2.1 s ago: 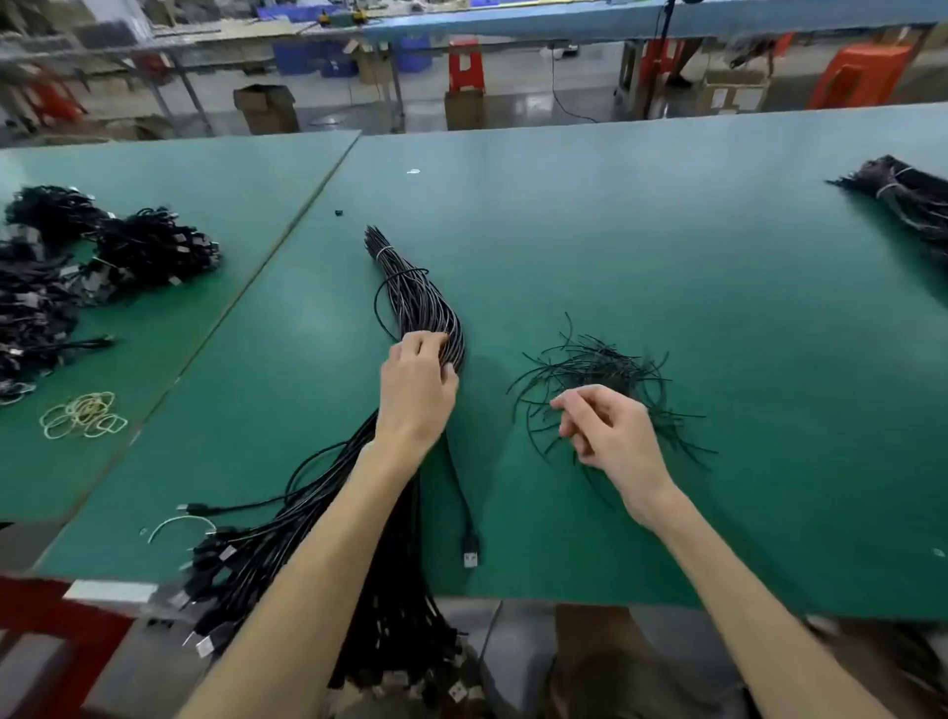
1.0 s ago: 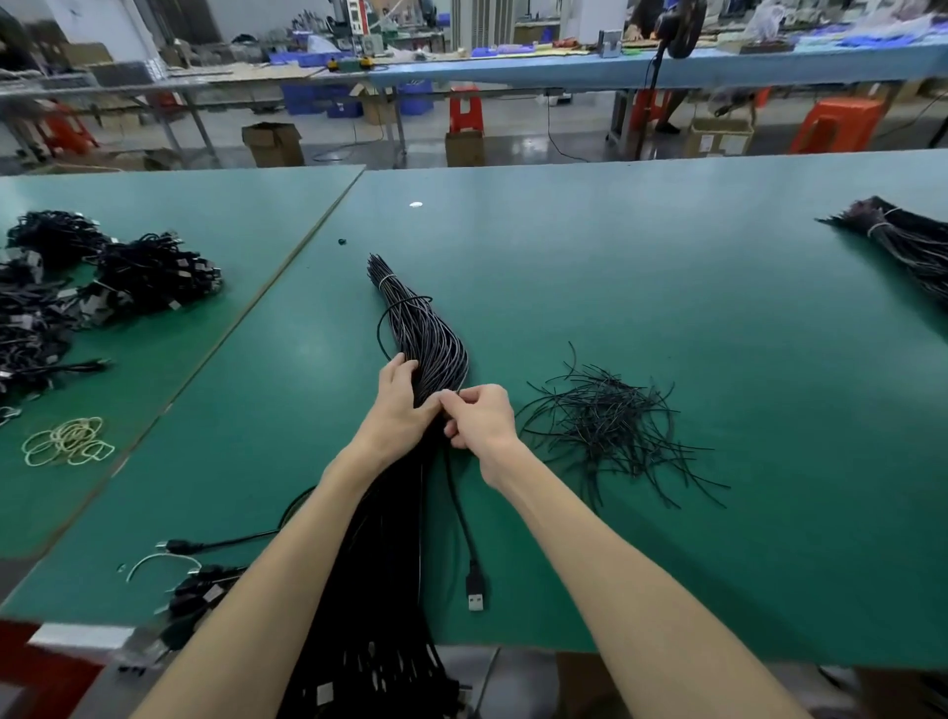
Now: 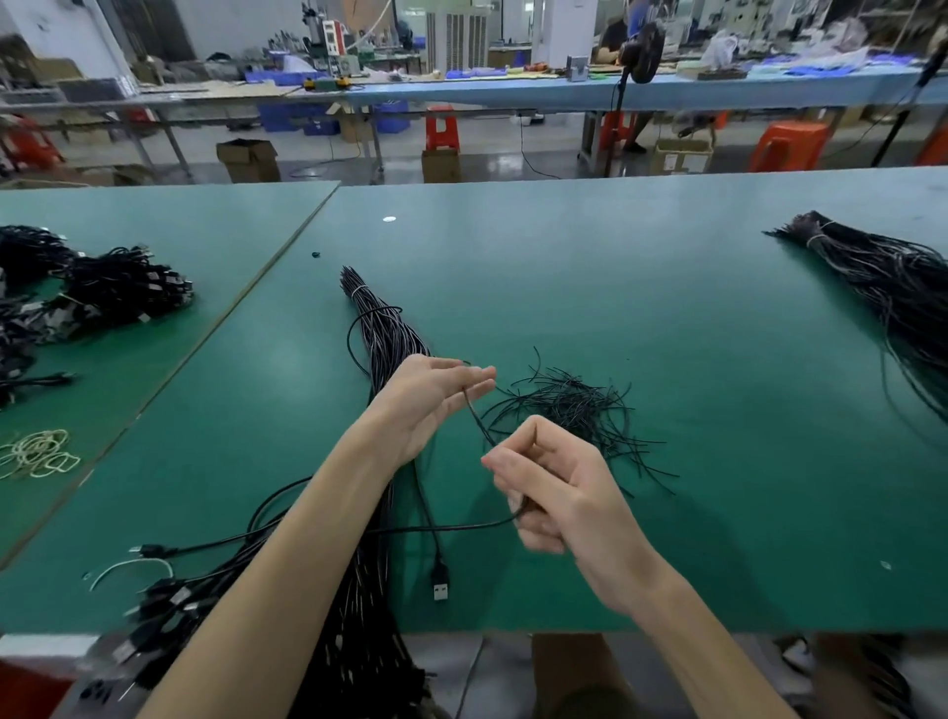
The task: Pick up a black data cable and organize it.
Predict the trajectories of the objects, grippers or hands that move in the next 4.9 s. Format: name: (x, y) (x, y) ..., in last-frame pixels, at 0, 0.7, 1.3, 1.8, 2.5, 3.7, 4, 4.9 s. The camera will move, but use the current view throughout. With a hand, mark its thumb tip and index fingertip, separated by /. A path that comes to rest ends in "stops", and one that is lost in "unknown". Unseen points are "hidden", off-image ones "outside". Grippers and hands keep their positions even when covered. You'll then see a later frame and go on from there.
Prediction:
black USB data cable: (493, 445) (562, 389) (600, 416) (557, 437) (562, 479) (504, 454) (518, 447) (513, 438)
left hand: (481, 372)/(478, 376) (528, 385)/(557, 453) (456, 364)/(484, 368) (421, 346)/(430, 350) (477, 385)/(502, 385) (478, 349)/(487, 385) (490, 372)/(469, 411) (465, 362)/(476, 388)
right hand: (488, 459)/(511, 482) (621, 379)/(617, 384) (653, 415)/(649, 425) (601, 419)/(600, 429) (604, 419)/(602, 428) (496, 468)/(501, 454) (526, 447)/(527, 461) (521, 420)/(529, 455)

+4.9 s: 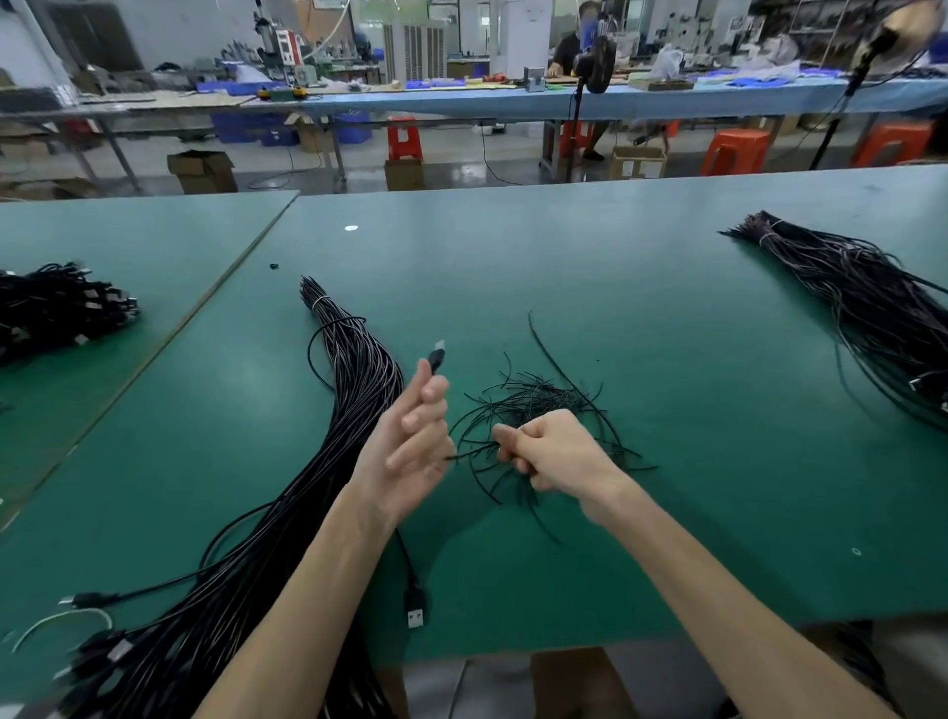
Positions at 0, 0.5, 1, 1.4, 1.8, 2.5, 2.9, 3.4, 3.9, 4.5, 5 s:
black USB data cable: (486, 448) (495, 409) (453, 437) (475, 441) (495, 444) (454, 425) (466, 425) (493, 432) (490, 439) (440, 429) (459, 422)
left hand: (432, 371)/(445, 398) (484, 394)/(515, 426) (441, 382)/(459, 400) (449, 379)/(438, 416) (511, 409)/(510, 462) (447, 389)/(476, 382) (442, 390)/(457, 391) (475, 395)/(459, 431) (501, 405)/(513, 447) (422, 385)/(449, 389) (428, 379)/(435, 394)
right hand: (494, 428)/(504, 465) (509, 401)/(503, 420) (464, 451)/(462, 482) (476, 475)/(487, 505) (523, 415)/(526, 433) (474, 452)/(475, 465) (474, 466)/(474, 498) (528, 414)/(534, 438) (516, 389)/(512, 424) (457, 459)/(450, 494) (487, 474)/(488, 489)

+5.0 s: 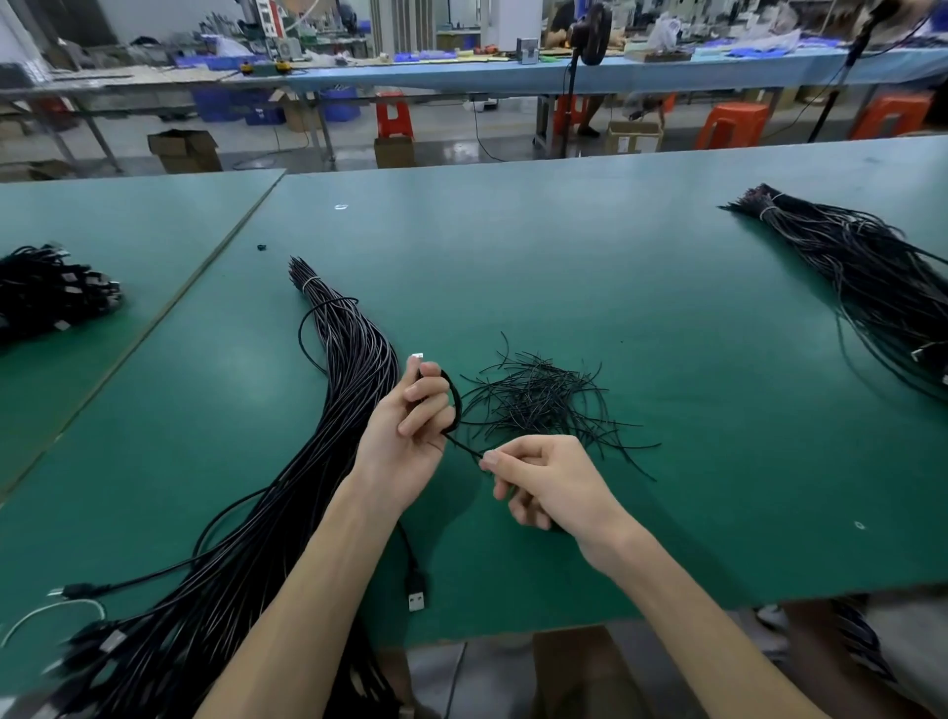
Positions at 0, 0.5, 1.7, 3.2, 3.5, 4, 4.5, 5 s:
black USB data cable: (455, 403) (458, 405) (496, 422) (478, 408) (494, 409) (493, 409) (493, 438) (500, 438)
left hand: (422, 359)/(430, 374) (423, 358)/(423, 384) (481, 373)/(482, 407) (451, 367)/(453, 393) (469, 367)/(474, 403) (477, 362)/(474, 414) (490, 377)/(500, 438) (500, 384)/(498, 424)
right hand: (485, 455)/(486, 471) (480, 463)/(479, 474) (508, 408)/(495, 417) (503, 461)/(495, 463) (484, 426)/(481, 413) (503, 411)/(511, 407) (491, 413)/(502, 401) (508, 403)/(505, 414)

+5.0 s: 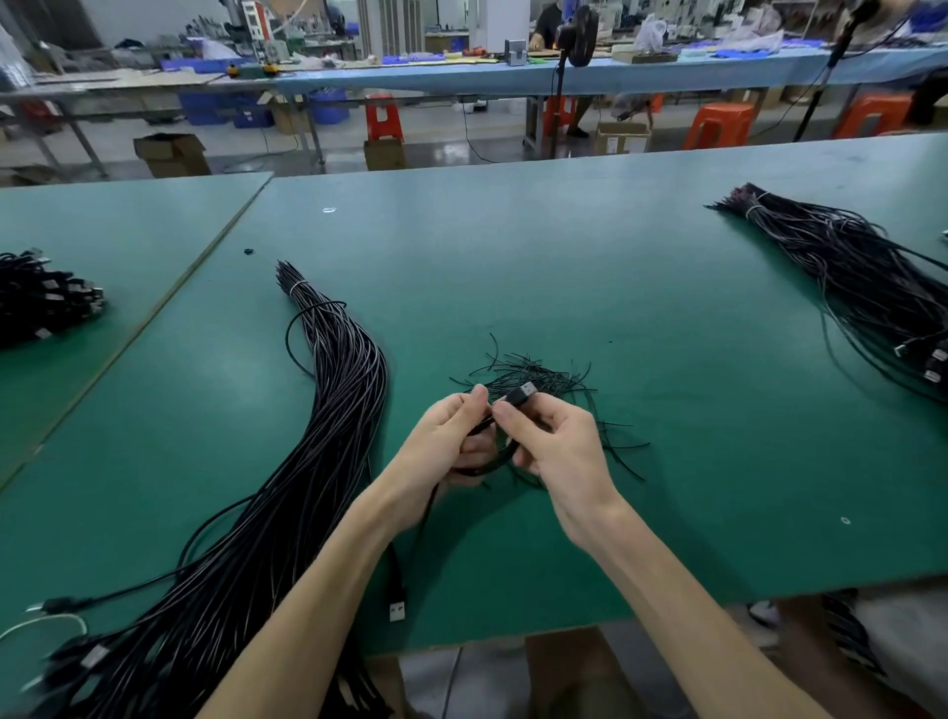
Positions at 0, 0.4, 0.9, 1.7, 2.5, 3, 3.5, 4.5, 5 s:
black USB data cable: (489, 440) (511, 418) (516, 429) (486, 422) (477, 417) (485, 414) (494, 421) (471, 411) (474, 418)
black twist tie: hidden hidden hidden hidden (482, 432) (501, 411) (507, 414) (466, 423) (469, 430)
left hand: (488, 387)/(488, 427) (494, 400)/(518, 397) (499, 402)/(508, 431) (465, 387)/(477, 419) (461, 382)/(474, 407) (479, 390)/(498, 401) (485, 397)/(496, 426) (449, 376)/(457, 412) (451, 367)/(459, 425)
right hand: (497, 405)/(493, 417) (536, 380)/(527, 394) (531, 392)/(527, 406) (518, 433)/(530, 424) (493, 414)/(496, 425) (512, 408)/(519, 423) (519, 412)/(525, 426) (473, 419)/(486, 433) (465, 440)/(481, 450)

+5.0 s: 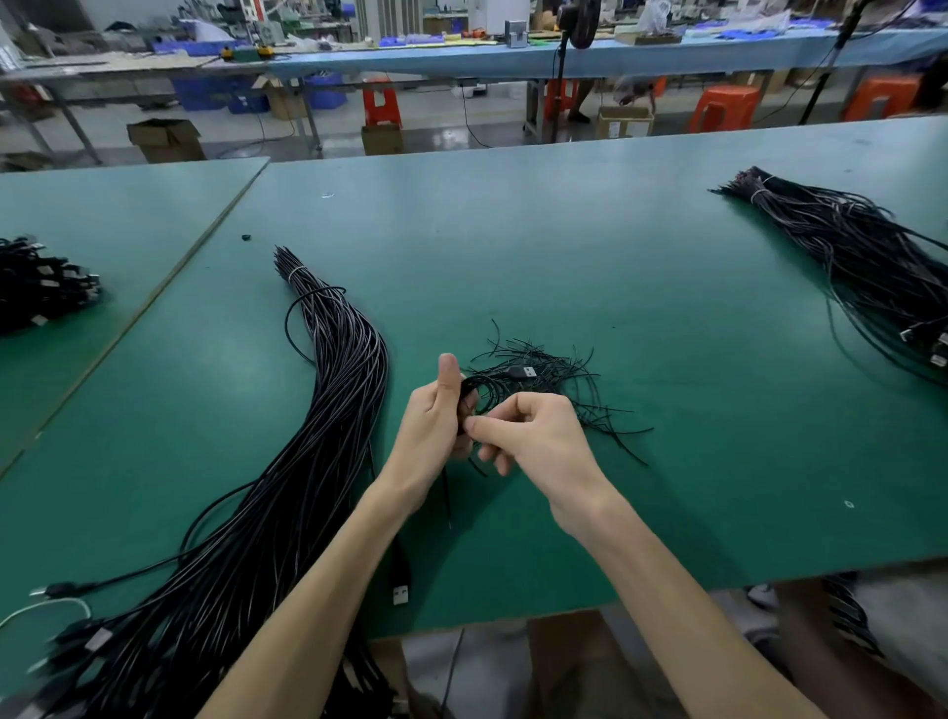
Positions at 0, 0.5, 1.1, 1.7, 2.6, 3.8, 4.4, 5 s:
black USB data cable: (477, 403) (472, 399) (479, 403) (489, 404) (499, 405) (513, 391) (535, 410) (507, 383)
left hand: (453, 351)/(461, 410) (461, 348)/(460, 407) (478, 362)/(470, 410) (480, 361)/(517, 397) (489, 371)/(464, 411) (508, 393)/(498, 414) (518, 422)/(531, 433) (495, 395)/(495, 426)
right hand: (468, 425)/(484, 434) (477, 425)/(485, 433) (495, 413)/(486, 406) (493, 420)/(482, 379) (497, 420)/(493, 396) (520, 404)/(522, 402) (540, 414)/(545, 425) (516, 399)/(512, 412)

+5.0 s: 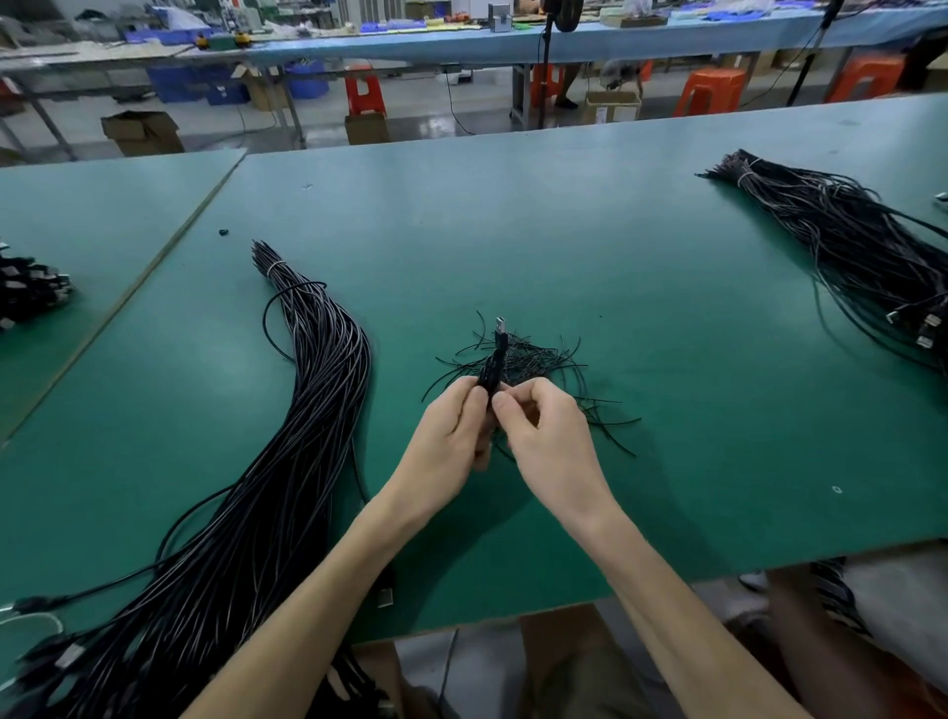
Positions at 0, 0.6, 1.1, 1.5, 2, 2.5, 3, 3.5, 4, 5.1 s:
black USB data cable: (492, 377) (480, 374) (476, 372) (476, 375) (498, 381) (489, 380) (486, 370) (499, 380) (454, 387) (489, 399)
black twist tie: hidden (485, 393) (479, 392) (475, 400) (492, 400) (486, 394) (480, 388) (491, 396) (467, 405) (497, 411)
left hand: (479, 389)/(480, 422) (472, 373)/(508, 379) (469, 374)/(510, 375) (465, 377)/(491, 394) (480, 384)/(507, 393) (475, 379)/(494, 376) (472, 381)/(495, 373) (486, 385)/(503, 377) (473, 398)/(482, 389) (494, 408)/(506, 390)
right hand: (500, 393)/(497, 407) (500, 393)/(487, 400) (494, 403)/(492, 403) (480, 408)/(485, 409) (502, 404)/(497, 425) (492, 391)/(491, 405) (483, 386)/(493, 394) (497, 394)/(492, 399) (475, 406)/(475, 414) (492, 423)/(487, 435)

